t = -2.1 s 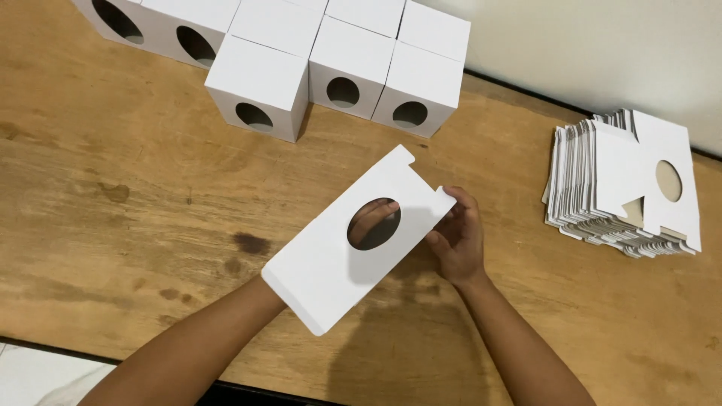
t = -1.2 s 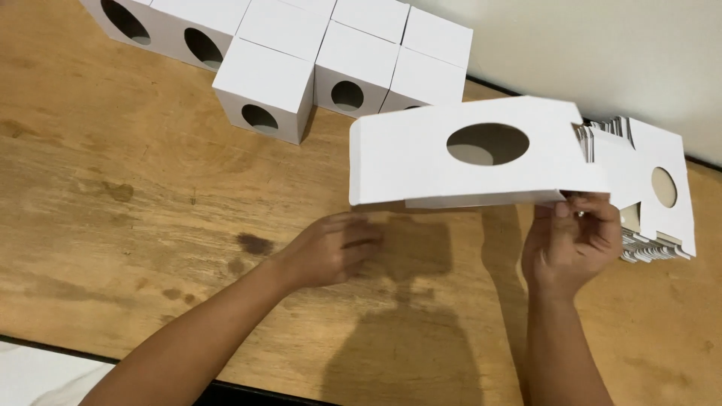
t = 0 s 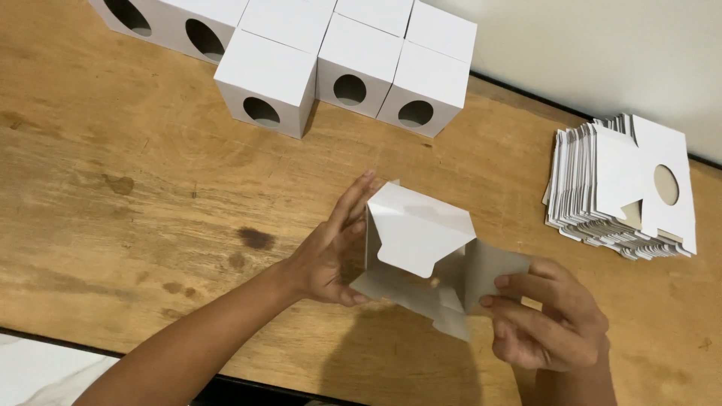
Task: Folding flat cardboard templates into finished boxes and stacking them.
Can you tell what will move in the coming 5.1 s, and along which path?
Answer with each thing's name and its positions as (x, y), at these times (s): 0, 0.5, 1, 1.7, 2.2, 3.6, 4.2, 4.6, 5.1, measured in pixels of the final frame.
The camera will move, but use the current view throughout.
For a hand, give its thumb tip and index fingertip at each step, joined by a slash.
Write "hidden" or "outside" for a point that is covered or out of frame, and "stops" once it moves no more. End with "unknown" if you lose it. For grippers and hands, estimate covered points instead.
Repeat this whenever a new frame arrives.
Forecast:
white cardboard box with oval window: (420, 254) (418, 258) (419, 241) (422, 237) (423, 234) (431, 223) (543, 164) (589, 144) (498, 147)
left hand: (367, 305)/(364, 224) (369, 312)/(368, 253) (383, 281)/(354, 230) (384, 271)/(379, 261) (397, 290)/(374, 260) (394, 278)/(396, 266) (466, 191)/(476, 193) (512, 148)/(523, 152) (478, 158)/(487, 144)
right hand: (504, 324)/(493, 300) (467, 336)/(498, 289) (475, 269)/(463, 266) (446, 269)/(452, 238) (446, 263)/(448, 237) (456, 254)/(456, 250) (573, 221)/(575, 209) (628, 195)/(622, 181) (518, 210)/(528, 189)

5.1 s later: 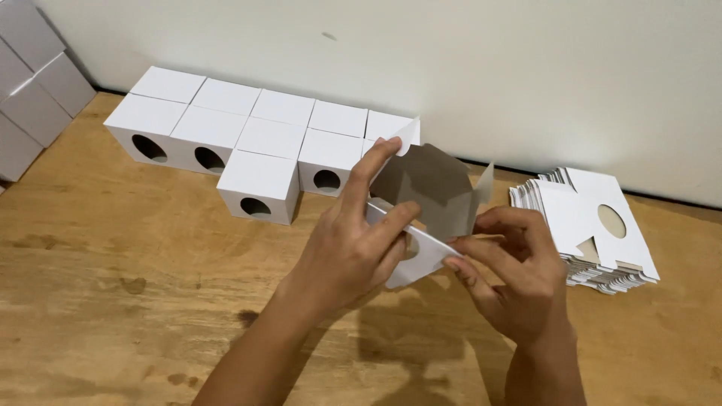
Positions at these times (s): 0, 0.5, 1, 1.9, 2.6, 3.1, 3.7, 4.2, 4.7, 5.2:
white cardboard box with oval window: (423, 212) (413, 247) (417, 256) (391, 248) (428, 241) (431, 238) (415, 252) (407, 257) (442, 217) (406, 182)
left hand: (408, 222)/(411, 211) (393, 232)/(397, 240) (410, 240)/(409, 241) (364, 210)/(391, 219) (379, 217)/(398, 213) (383, 224)/(406, 219) (389, 227)/(367, 185) (388, 223)/(390, 201) (382, 205)/(348, 173) (385, 216)/(349, 181)
right hand: (451, 257)/(456, 239) (510, 275)/(492, 276) (476, 271)/(492, 225) (443, 262)/(422, 231) (463, 286)/(473, 204) (459, 298)/(480, 206) (448, 300)/(455, 249) (431, 301)/(424, 266) (450, 276)/(496, 224) (479, 301)/(493, 273)

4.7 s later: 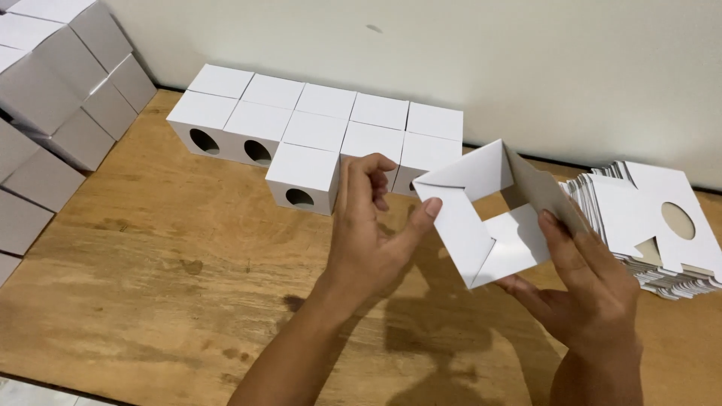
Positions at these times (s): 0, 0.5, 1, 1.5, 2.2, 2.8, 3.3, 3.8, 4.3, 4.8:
white cardboard box with oval window: (491, 214) (455, 179) (471, 180) (473, 178) (471, 180) (474, 177) (469, 175) (482, 193) (484, 186) (494, 189)
left hand: (432, 201)/(396, 169) (434, 212)/(398, 177) (469, 254)/(452, 211) (468, 254)/(453, 213) (461, 252)/(449, 214) (457, 249)/(451, 219) (470, 259)/(463, 235) (459, 239)/(435, 209) (466, 249)/(443, 216) (475, 257)/(451, 223)
right hand: (496, 274)/(549, 223) (530, 300)/(545, 273) (508, 255)/(532, 224) (508, 254)/(574, 218) (500, 252)/(589, 228) (494, 262)/(583, 236) (513, 239)/(561, 220) (534, 259)/(552, 216) (510, 246)/(539, 232) (517, 240)/(558, 236)

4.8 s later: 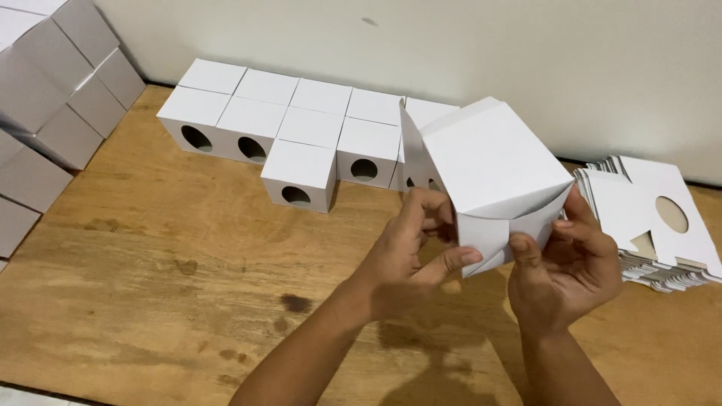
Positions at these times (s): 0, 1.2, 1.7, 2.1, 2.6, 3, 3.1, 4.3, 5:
white cardboard box with oval window: (496, 183) (506, 170) (491, 167) (494, 169) (498, 174) (513, 188) (517, 199) (475, 214) (474, 208)
left hand: (478, 253)/(452, 218) (478, 250)/(433, 162) (452, 229)/(453, 221) (456, 239)/(454, 224) (456, 238)/(459, 234) (456, 265)/(457, 245) (434, 240)/(435, 192) (475, 278)/(469, 204) (484, 284)/(470, 203)
right hand: (519, 235)/(560, 230) (499, 232)/(520, 218) (527, 233)/(539, 227) (536, 236)/(555, 233) (550, 227)/(553, 239) (570, 261)/(602, 166) (531, 271)/(593, 160) (494, 251)/(494, 249) (506, 251)/(508, 265)

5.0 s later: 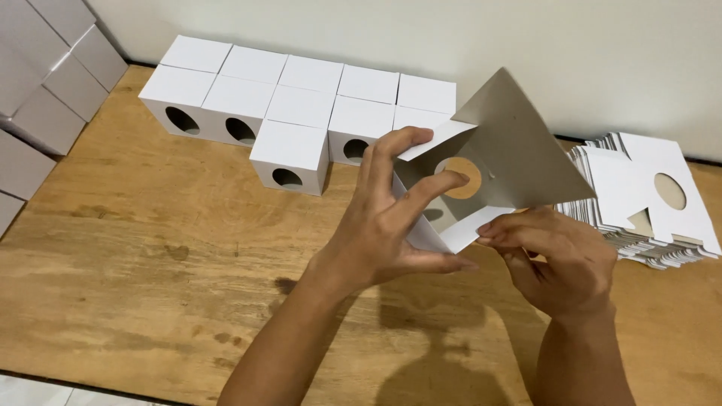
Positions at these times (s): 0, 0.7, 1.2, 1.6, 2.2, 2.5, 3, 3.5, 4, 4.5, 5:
white cardboard box with oval window: (468, 184) (463, 178) (461, 180) (458, 176) (455, 179) (460, 180) (469, 183) (461, 177) (466, 192) (467, 202) (428, 253)
left hand: (478, 262)/(463, 179) (472, 245)/(457, 166) (471, 245)/(453, 164) (468, 244)/(448, 162) (466, 252)/(448, 161) (468, 258)/(451, 167) (474, 259)/(462, 173) (467, 238)/(454, 161) (475, 261)/(466, 175) (441, 210)/(441, 163) (393, 244)/(392, 228)
right hand: (501, 228)/(502, 242) (484, 222)/(536, 250) (503, 211)/(542, 245) (512, 203)/(522, 236) (526, 222)/(503, 216) (502, 229)/(490, 242) (483, 237)/(537, 280) (488, 225)/(531, 228) (468, 253)/(457, 226) (483, 254)/(461, 223) (457, 279)/(429, 270)

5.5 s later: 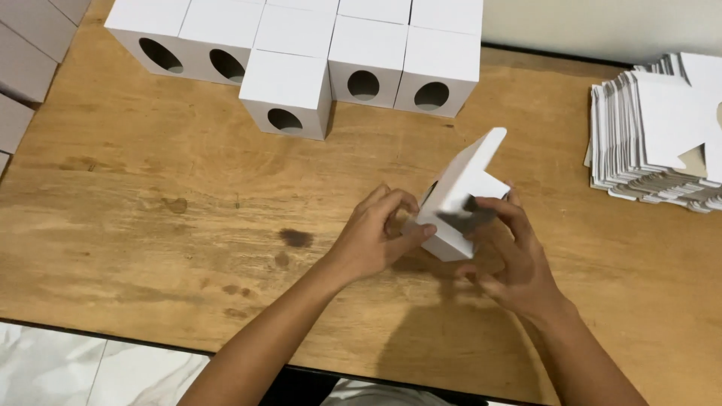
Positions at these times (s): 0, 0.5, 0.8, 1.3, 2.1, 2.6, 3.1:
white cardboard box with oval window: (460, 209) (435, 209) (436, 211) (445, 223) (452, 219) (467, 219) (432, 227)
left hand: (432, 231)/(420, 218) (424, 255)/(404, 253) (427, 260)/(406, 258) (431, 265)/(410, 262) (431, 267)/(412, 264) (415, 248)/(424, 227) (378, 212)/(379, 193)
right hand: (457, 265)/(469, 237) (478, 238)/(474, 240) (489, 232)/(481, 237) (496, 240)/(505, 263) (448, 269)/(465, 283) (470, 274)/(507, 256) (454, 266)/(469, 242)

